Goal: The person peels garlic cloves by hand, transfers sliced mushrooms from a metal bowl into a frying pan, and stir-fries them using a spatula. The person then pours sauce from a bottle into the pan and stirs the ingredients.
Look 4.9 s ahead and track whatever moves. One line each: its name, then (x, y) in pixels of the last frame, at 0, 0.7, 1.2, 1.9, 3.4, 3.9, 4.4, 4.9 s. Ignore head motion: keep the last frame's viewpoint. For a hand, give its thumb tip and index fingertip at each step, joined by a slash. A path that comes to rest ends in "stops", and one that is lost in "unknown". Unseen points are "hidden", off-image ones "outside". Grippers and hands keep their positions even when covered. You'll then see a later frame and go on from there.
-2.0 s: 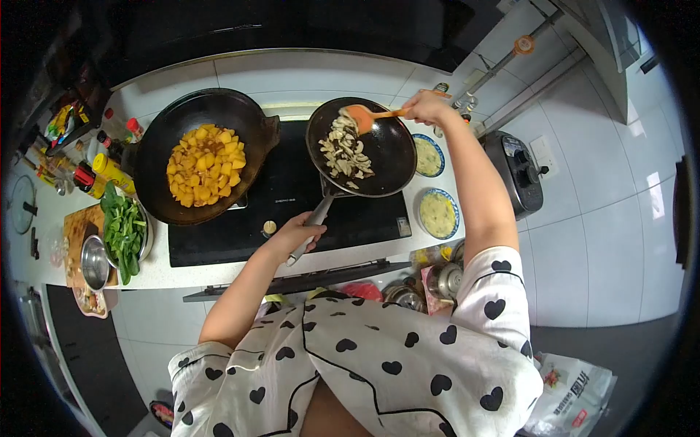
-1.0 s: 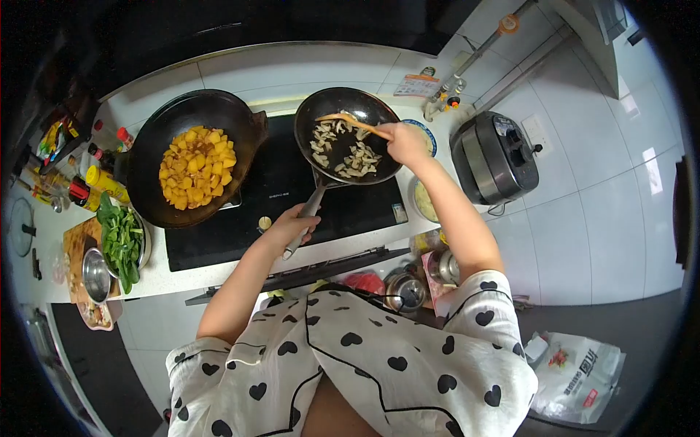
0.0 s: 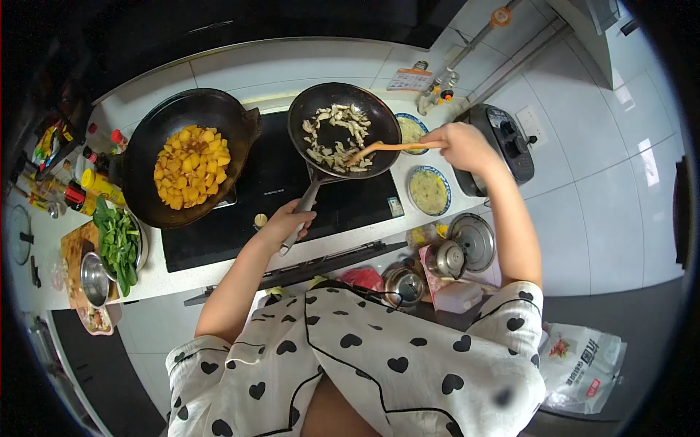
wooden spatula: (392, 147) (332, 122) (402, 127) (353, 108) (358, 129) (357, 140) stops
left hand: (315, 215)/(313, 207) (315, 214)/(314, 205) (316, 215)/(314, 207) (316, 215)/(315, 206) (315, 215)/(314, 205) (329, 162)/(334, 150) (232, 167)/(245, 153) (66, 236)/(70, 219)
right hand: (447, 150)/(425, 141) (360, 121)/(357, 120) (422, 112)/(426, 117) (387, 100)/(375, 94) (391, 156)/(378, 140) (376, 159)/(375, 139) (256, 149)/(252, 144) (68, 225)/(74, 211)

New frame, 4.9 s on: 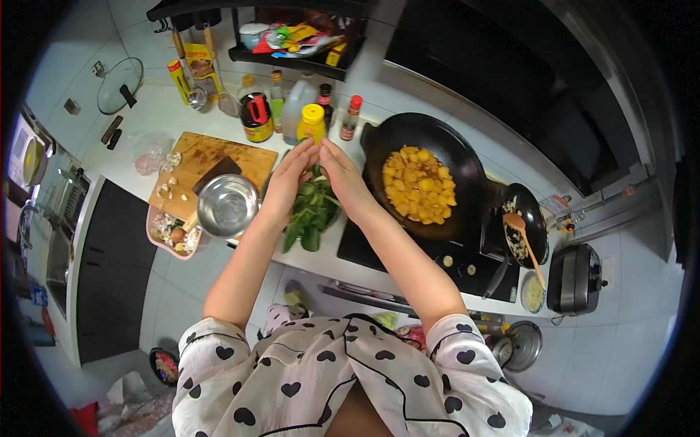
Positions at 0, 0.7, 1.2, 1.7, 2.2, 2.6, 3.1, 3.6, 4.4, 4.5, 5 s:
soy sauce bottle with red handle: (255, 115) (257, 116) (255, 121) (263, 127) (498, 253) (535, 297) (528, 294) (522, 292) stops
yellow bottle cap: (248, 81) (248, 81) (238, 86) (251, 49) (546, 206) (571, 255) hidden hidden hidden hidden hidden
left hand: (305, 154)/(312, 141) (245, 92)/(235, 82) (248, 90)/(239, 85) (263, 61)/(252, 48) (538, 213)/(548, 202) (575, 265)/(560, 252) (564, 237)/(550, 245) (544, 227)/(534, 232) stops
right hand: (324, 148)/(320, 137) (253, 107)/(258, 98) (245, 114)/(251, 110) (247, 106)/(263, 103) (524, 256)/(528, 256) (557, 291)/(557, 296) (548, 276)/(549, 282) (537, 264)/(539, 268) stops

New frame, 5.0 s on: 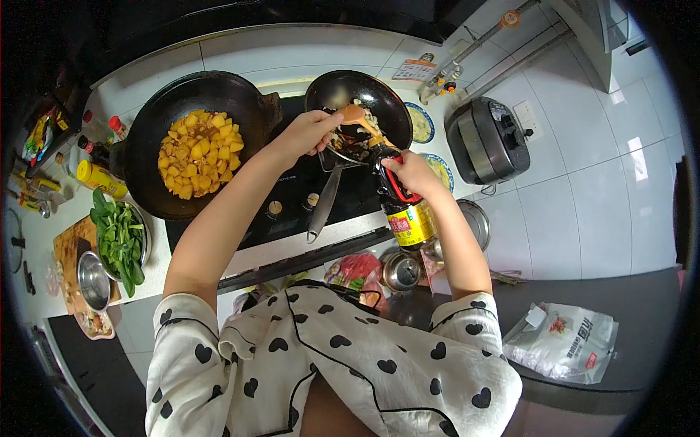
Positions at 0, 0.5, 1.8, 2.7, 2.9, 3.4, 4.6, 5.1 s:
wooden spatula: (362, 122) (362, 122) (362, 122) (362, 122) (362, 122) (362, 122) (362, 122) (378, 129)
soy sauce bottle with red handle: (402, 199) (400, 187) (76, 255) (52, 210) (59, 204) (70, 200) (79, 197) (79, 197)
yellow bottle cap: hidden hidden (28, 226) (31, 187) (40, 185) (52, 179) hidden hidden
left hand: (341, 117)/(335, 129) (379, 115)/(371, 114) (30, 234)/(32, 220) (34, 185)/(32, 186) (43, 185)/(40, 184) (55, 179)/(51, 177) (322, 120)/(329, 125) (344, 188)/(335, 175)
right hand: (384, 161)/(399, 165) (396, 159)/(407, 164) (52, 256)/(61, 250) (40, 205)/(44, 205) (49, 202)/(53, 200) (60, 198)/(66, 195) (372, 128)/(370, 114) (412, 157)/(408, 142)

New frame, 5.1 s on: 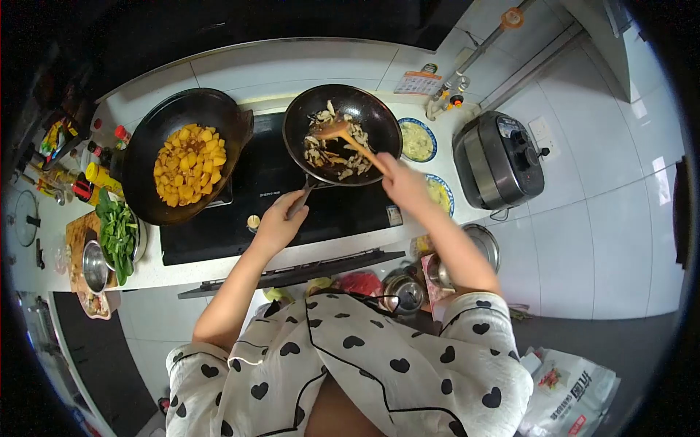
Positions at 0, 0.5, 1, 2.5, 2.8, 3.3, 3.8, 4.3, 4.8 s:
wooden spatula: (357, 146) (342, 144) (371, 157) (364, 116) (355, 100) (347, 131) (352, 124) (378, 156) (381, 146)
left hand: (305, 209)/(300, 194) (295, 221)/(290, 198) stops
right hand: (387, 177)/(384, 161) (373, 175)/(368, 159) (408, 171)/(395, 160) (393, 112)/(393, 115) (378, 101)/(376, 96) (388, 129)/(371, 126) (390, 144)/(376, 132) (417, 157)/(403, 153) (428, 147)/(410, 143)

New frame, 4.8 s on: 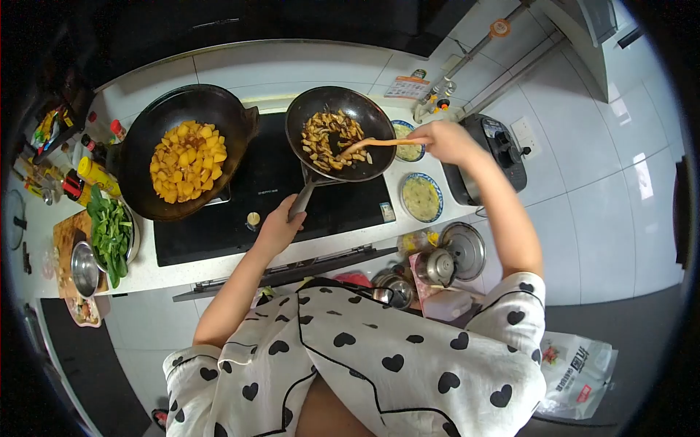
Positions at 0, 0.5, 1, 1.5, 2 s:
wooden spatula: (383, 143) (378, 120) (365, 107) (351, 112) (372, 152)
sliced mushrooms: (334, 140) (325, 140) (321, 138) (329, 151) (340, 153)
right hand: (427, 143)/(411, 140) (411, 135)/(403, 127) (395, 98)/(393, 99) (390, 109)/(374, 104) (411, 155)/(396, 150)

